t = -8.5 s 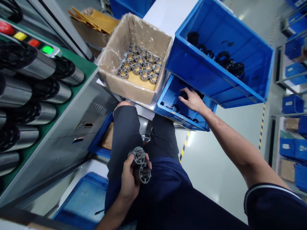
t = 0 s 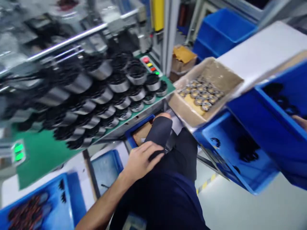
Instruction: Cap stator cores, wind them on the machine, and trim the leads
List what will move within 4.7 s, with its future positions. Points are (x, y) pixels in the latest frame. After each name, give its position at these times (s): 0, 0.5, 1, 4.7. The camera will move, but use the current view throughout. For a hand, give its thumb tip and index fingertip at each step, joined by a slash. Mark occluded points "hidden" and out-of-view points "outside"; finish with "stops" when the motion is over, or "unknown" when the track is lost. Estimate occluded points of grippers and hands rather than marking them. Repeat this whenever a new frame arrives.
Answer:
pair of steel stator cores: hidden hidden (185, 99) (157, 151)
left hand: (161, 155)/(161, 153) (194, 100)/(190, 95) (192, 98)/(189, 93) (146, 141)/(168, 142)

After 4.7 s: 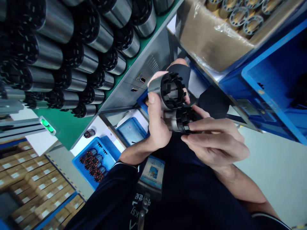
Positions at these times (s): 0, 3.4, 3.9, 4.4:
pair of steel stator cores: hidden (186, 118) (182, 127) hidden
left hand: (144, 88)/(183, 87) (185, 103)/(192, 111) (183, 112)/(189, 121) unknown

